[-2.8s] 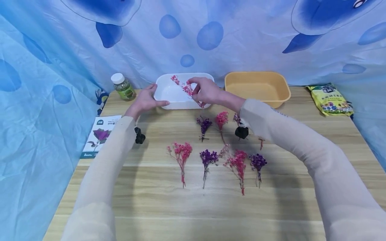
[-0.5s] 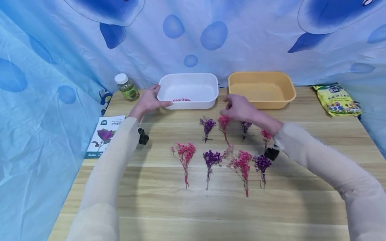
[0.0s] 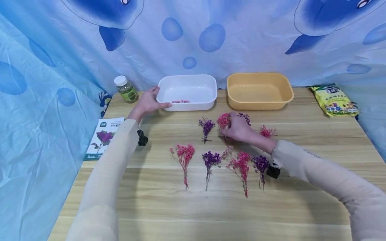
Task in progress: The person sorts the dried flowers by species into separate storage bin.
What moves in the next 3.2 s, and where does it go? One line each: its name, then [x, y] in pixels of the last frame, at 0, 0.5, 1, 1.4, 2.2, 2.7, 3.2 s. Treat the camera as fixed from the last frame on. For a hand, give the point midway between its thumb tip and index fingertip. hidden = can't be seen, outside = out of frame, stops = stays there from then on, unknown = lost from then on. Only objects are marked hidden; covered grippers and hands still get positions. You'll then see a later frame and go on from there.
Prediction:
round-headed pink dried flower sprig: [224, 122] [222, 122] [222, 121] [222, 115] [220, 99] [209, 86] [191, 82]
right hand: [221, 125] [219, 125] [220, 122] [221, 116] [219, 99] [208, 88] [192, 83]

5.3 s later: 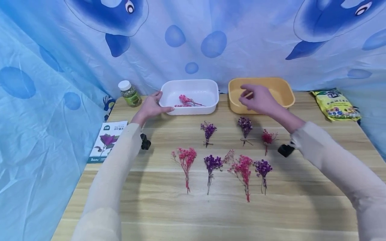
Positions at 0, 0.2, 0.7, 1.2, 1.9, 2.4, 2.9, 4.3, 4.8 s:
short pink dried flower sprig: [268, 139] [268, 139] [268, 139] [268, 139] [268, 138] [269, 137] [263, 124] [205, 91] [198, 93]
right hand: [238, 93] [254, 106] [281, 136] [270, 138] [270, 137] [274, 135] [266, 121] [204, 87] [197, 88]

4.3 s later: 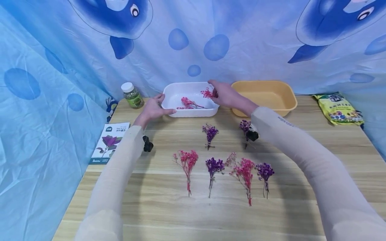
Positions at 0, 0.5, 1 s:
short pink dried flower sprig: [207, 94] [201, 95] [198, 101]
right hand: [207, 90] [199, 90] [200, 90]

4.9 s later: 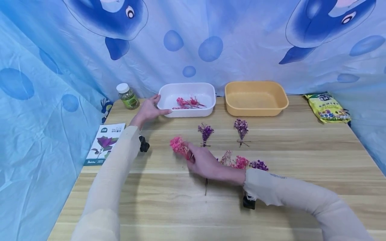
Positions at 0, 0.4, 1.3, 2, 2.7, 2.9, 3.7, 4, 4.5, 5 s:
fan-shaped pink dried flower sprig: [180, 147] [190, 131] [191, 88] [184, 99] [184, 104] stops
right hand: [182, 155] [191, 138] [196, 93] [192, 102] [194, 100] [197, 96] [239, 140] [249, 161] [245, 173] [238, 178]

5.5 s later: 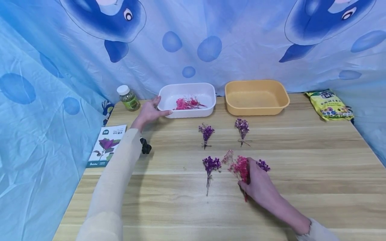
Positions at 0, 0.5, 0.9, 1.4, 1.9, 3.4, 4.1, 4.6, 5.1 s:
pink dried flower sprig with pale offshoot: [242, 168] [244, 163] [243, 153] [238, 127] [225, 107] [195, 88] [200, 97] stops
right hand: [242, 172] [245, 168] [243, 157] [238, 133] [225, 112] [195, 89] [207, 84] [247, 85] [279, 95]

